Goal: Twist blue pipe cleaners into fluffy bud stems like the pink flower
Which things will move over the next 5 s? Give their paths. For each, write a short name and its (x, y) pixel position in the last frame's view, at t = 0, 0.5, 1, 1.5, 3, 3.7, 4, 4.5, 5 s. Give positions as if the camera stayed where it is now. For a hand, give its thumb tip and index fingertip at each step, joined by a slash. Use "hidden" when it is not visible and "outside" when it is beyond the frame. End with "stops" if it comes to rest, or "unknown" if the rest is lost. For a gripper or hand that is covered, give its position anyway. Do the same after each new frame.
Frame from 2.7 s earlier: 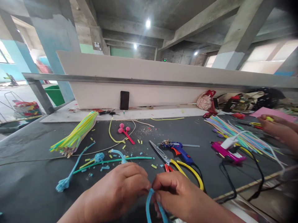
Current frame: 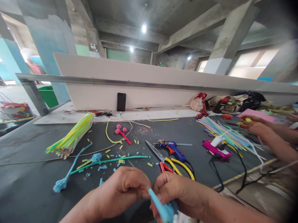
blue pipe cleaner sprig with two buds: (159, 204) (156, 195) (145, 177) (154, 208) (145, 186) (150, 203) (149, 205) (144, 188) (133, 160)
left hand: (151, 192)/(150, 203) (149, 189)/(146, 196) (144, 182)/(140, 183) (148, 198)/(146, 209) (146, 192)/(145, 199) (153, 202)/(149, 206) (152, 200)/(153, 206) (144, 203)/(144, 206) (136, 155)/(134, 160)
right hand: (158, 202)/(153, 207) (155, 197)/(152, 207) (152, 185)/(155, 197) (157, 201)/(151, 212) (159, 200)/(163, 214) (160, 205)/(156, 209) (158, 209)/(156, 208) (153, 205)/(154, 221) (163, 168)/(160, 168)

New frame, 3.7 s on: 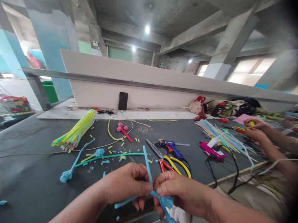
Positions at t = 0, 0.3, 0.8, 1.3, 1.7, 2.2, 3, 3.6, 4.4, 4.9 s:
blue pipe cleaner sprig with two buds: (153, 193) (152, 195) (146, 181) (139, 154) (147, 160) (148, 174) (150, 176) (155, 176) (145, 165) (157, 165)
left hand: (156, 192)/(152, 196) (155, 190)/(155, 196) (147, 193)/(147, 196) (141, 150)/(140, 155) (140, 169)/(148, 168) (151, 174)/(152, 167) (158, 183)/(153, 181) (157, 178)/(150, 182) (148, 160)/(141, 166) (160, 160)/(154, 163)
right hand: (162, 195)/(158, 198) (160, 199)/(158, 198) (155, 195)/(156, 209) (166, 162)/(163, 162) (152, 163)/(150, 159) (146, 175)/(147, 174) (153, 175)/(151, 174) (159, 170)/(157, 172) (163, 164)/(153, 163) (156, 167)/(154, 171)

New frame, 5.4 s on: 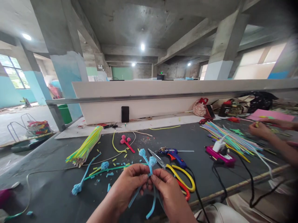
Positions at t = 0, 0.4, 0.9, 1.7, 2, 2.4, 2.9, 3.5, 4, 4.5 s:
blue pipe cleaner sprig with two buds: (151, 176) (149, 173) (143, 174) (143, 177) (144, 180) (145, 180) (144, 180) (141, 193) (141, 175) (134, 168)
left hand: (150, 175)/(151, 172) (147, 170)/(149, 172) (144, 172)/(144, 176) (146, 180)/(146, 180) (145, 183)/(147, 185) (149, 189)/(145, 184) (146, 186)/(142, 187) (141, 189)/(141, 186) (142, 177)/(139, 181) (139, 170)/(137, 184)
right hand: (150, 174)/(150, 179) (148, 172)/(147, 173) (145, 175)/(142, 179) (145, 177)/(145, 177) (143, 173)/(145, 177) (145, 170)/(148, 176) (150, 177)/(143, 172) (154, 190)/(147, 191) (148, 176)/(146, 177) (144, 171)/(143, 176)

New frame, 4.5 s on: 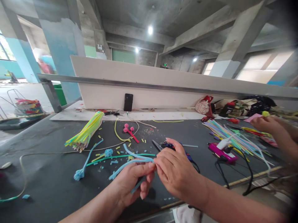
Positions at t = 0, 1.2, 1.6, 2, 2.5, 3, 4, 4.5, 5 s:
blue pipe cleaner sprig with two buds: (148, 160) (165, 180) (159, 160) (172, 169) (170, 171) (166, 169) (163, 171) (170, 171) (170, 172)
left hand: (155, 163)/(152, 178) (166, 184)/(166, 194) (160, 164)/(157, 171) (175, 179)/(171, 180) (173, 171)/(169, 164) (172, 166)/(166, 164) (166, 162)/(163, 163) (170, 174)/(166, 174) (169, 171)/(165, 174)
right hand: (160, 165)/(157, 170) (171, 182)/(171, 188) (170, 164)/(167, 163) (172, 164)/(172, 171) (166, 170)/(172, 180) (165, 173)/(165, 181) (164, 173)/(164, 183) (170, 165)/(168, 170) (171, 169)/(170, 175)

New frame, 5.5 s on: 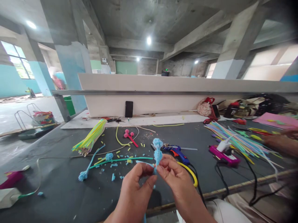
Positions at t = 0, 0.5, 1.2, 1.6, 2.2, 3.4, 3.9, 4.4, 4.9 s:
blue pipe cleaner sprig with two buds: (156, 167) (146, 177) (151, 183) (148, 184) (138, 191) (136, 215) outside (128, 221) (127, 216)
left hand: (155, 177)/(154, 174) (147, 177)/(143, 184) (141, 183)/(142, 178) (148, 197)/(143, 218) (122, 183)/(135, 198) (139, 208)/(133, 220) outside (122, 209)/outside (127, 212)/(126, 213)
right hand: (157, 166)/(158, 170) (156, 182)/(155, 191) (155, 186)/(157, 190) (156, 183)/(155, 194) (151, 197)/(150, 205) (147, 208)/(146, 218) (140, 221)/outside (135, 216)/outside (126, 218)/outside

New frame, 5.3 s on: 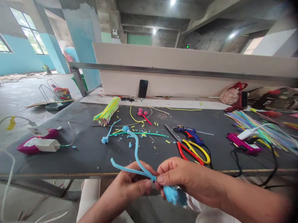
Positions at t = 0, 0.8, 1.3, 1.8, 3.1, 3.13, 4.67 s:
blue pipe cleaner sprig with two buds: (154, 178) (150, 181) (146, 183) (142, 179) (153, 196) (153, 194) (170, 132)
left hand: (153, 182)/(154, 175) (151, 185)/(150, 189) (150, 186)/(145, 190) (147, 179)/(142, 181) (141, 182)/(146, 179) (147, 187)/(151, 183) (170, 134)/(166, 137)
right hand: (160, 183)/(159, 188) (154, 186)/(155, 193) (156, 184)/(157, 198) (155, 184)/(154, 193) (170, 200)/(165, 208) (169, 199)/(166, 207) (169, 133)/(167, 135)

